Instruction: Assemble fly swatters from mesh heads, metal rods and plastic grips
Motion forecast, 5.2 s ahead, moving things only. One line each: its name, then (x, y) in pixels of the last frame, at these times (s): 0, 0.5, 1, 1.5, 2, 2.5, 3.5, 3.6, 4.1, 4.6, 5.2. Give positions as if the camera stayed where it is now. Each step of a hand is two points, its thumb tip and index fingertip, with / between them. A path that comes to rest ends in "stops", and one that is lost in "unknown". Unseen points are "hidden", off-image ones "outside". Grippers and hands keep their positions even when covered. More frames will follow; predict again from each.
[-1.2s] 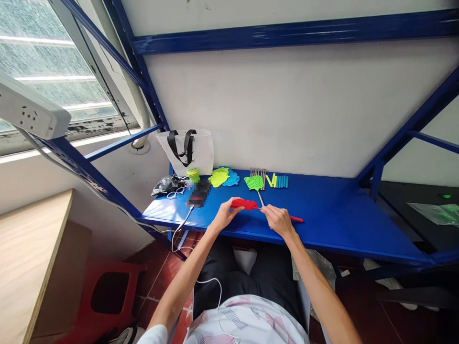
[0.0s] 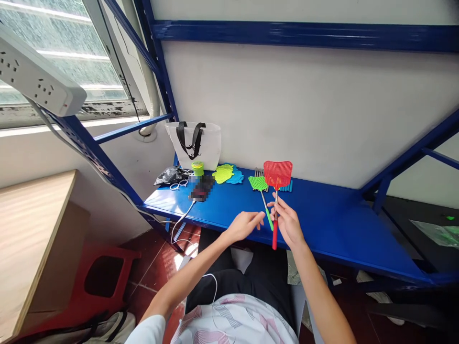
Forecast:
red telescopic fly swatter: (277, 199) (254, 193) (247, 197) stops
left hand: (265, 213)/(263, 227) (252, 212)/(248, 219) (246, 216)/(240, 223) (238, 200)/(237, 201) (236, 201)/(236, 196) stops
right hand: (274, 203)/(272, 192) (267, 203)/(265, 195) (265, 212)/(260, 206) (275, 206)/(271, 202) stops

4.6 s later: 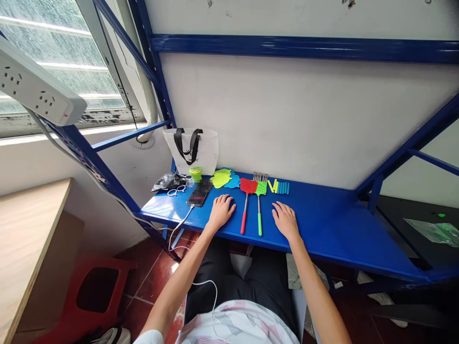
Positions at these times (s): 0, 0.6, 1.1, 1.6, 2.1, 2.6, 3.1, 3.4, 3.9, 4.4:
red telescopic fly swatter: (246, 202) (246, 202) (246, 202) (246, 202) (246, 202) (244, 201) (244, 190) (260, 196) (245, 201) (241, 198)
left hand: (234, 204)/(234, 200) (234, 204)/(234, 199) (234, 204)/(234, 200) (234, 204)/(234, 199) (234, 203)/(235, 199) (243, 213)/(246, 211) (245, 205)/(242, 202) (265, 223)/(256, 212) (246, 199)/(250, 202) (219, 185)/(222, 187)
right hand: (274, 209)/(271, 204) (274, 210)/(271, 203) (274, 209)/(271, 204) (273, 209)/(271, 204) (274, 209)/(271, 204) (274, 209)/(271, 204) (266, 206)/(260, 201) (257, 208)/(253, 210) (255, 211)/(253, 214) (272, 210)/(270, 216)

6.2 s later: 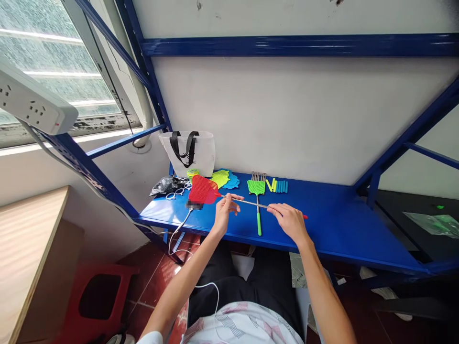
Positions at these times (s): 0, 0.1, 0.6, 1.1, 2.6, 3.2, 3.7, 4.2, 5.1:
left hand: (233, 194)/(243, 201) (225, 190)/(233, 197) (204, 182)/(212, 188) (223, 189)/(233, 194) (217, 186)/(223, 194) (199, 180)/(208, 184) (201, 180)/(210, 186) (246, 199)/(253, 204) (248, 203)/(259, 207)
right hand: (268, 207)/(265, 209) (275, 205)/(271, 207) (300, 206)/(299, 203) (279, 206)/(275, 208) (278, 205)/(275, 206) (303, 204)/(302, 204) (306, 205)/(303, 207) (269, 208)/(268, 211) (258, 213)/(254, 210)

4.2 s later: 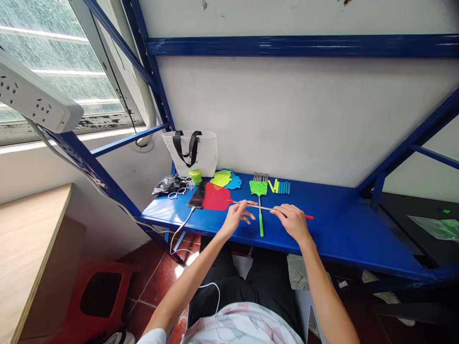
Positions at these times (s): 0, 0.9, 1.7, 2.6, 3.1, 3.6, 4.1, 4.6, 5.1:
red telescopic fly swatter: (255, 206) (250, 208) (252, 207) (245, 205) stops
green telescopic fly swatter: (260, 204) (260, 204) (260, 204) (260, 204) (260, 204) (264, 201) (242, 202) (250, 208) (245, 201)
left hand: (249, 200)/(256, 204) (251, 203)/(261, 207) (251, 204)/(259, 205) (252, 207)/(250, 219) (244, 211)/(241, 219) (244, 209)/(239, 215) (240, 196)/(248, 200) (251, 204)/(257, 209) (241, 196)/(249, 202)
right hand: (272, 209)/(270, 212) (260, 213)/(256, 210) (260, 212)/(255, 209) (249, 223)/(258, 235) (256, 215)/(260, 222) (265, 212)/(268, 218) (260, 215)/(260, 216) (257, 213)/(254, 214) (261, 212)/(257, 211)

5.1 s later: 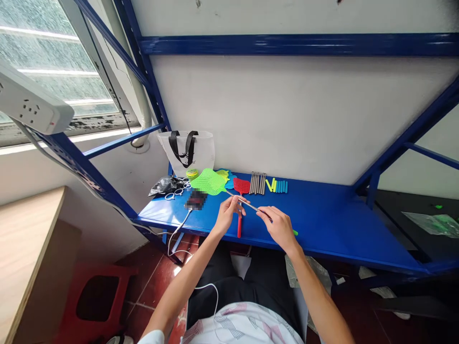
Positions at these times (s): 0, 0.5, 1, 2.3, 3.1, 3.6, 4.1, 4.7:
green telescopic fly swatter: (242, 201) (235, 193) (241, 194) (259, 208) (239, 202) (240, 208) (242, 208) (247, 210)
left hand: (238, 196)/(246, 202) (189, 181)/(197, 187) (184, 180)/(193, 187) (209, 197)/(221, 198) (212, 188)/(216, 192) (215, 194)/(226, 201) (245, 203)/(256, 210) (251, 206)/(259, 213)
right hand: (258, 211)/(254, 211) (304, 204)/(299, 204) (316, 206)/(314, 206) (280, 209)/(283, 209) (270, 212)/(266, 211) (266, 213)/(266, 216) (253, 215)/(249, 215) (256, 214)/(252, 215)

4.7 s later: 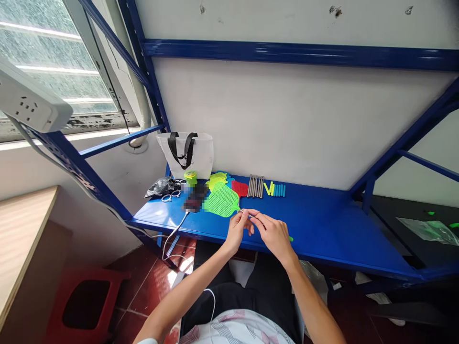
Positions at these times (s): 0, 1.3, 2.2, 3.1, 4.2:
green telescopic fly swatter: (245, 213) (234, 203) (240, 212) (228, 229) (240, 214)
left hand: (249, 209)/(257, 216) (173, 183)/(186, 191) (183, 193)/(195, 211) (246, 213)/(265, 215) (244, 207)/(260, 210)
right hand: (254, 217)/(250, 219) (304, 219)/(302, 219) (316, 201)/(315, 216) (254, 219)/(252, 234) (248, 220)/(241, 222)

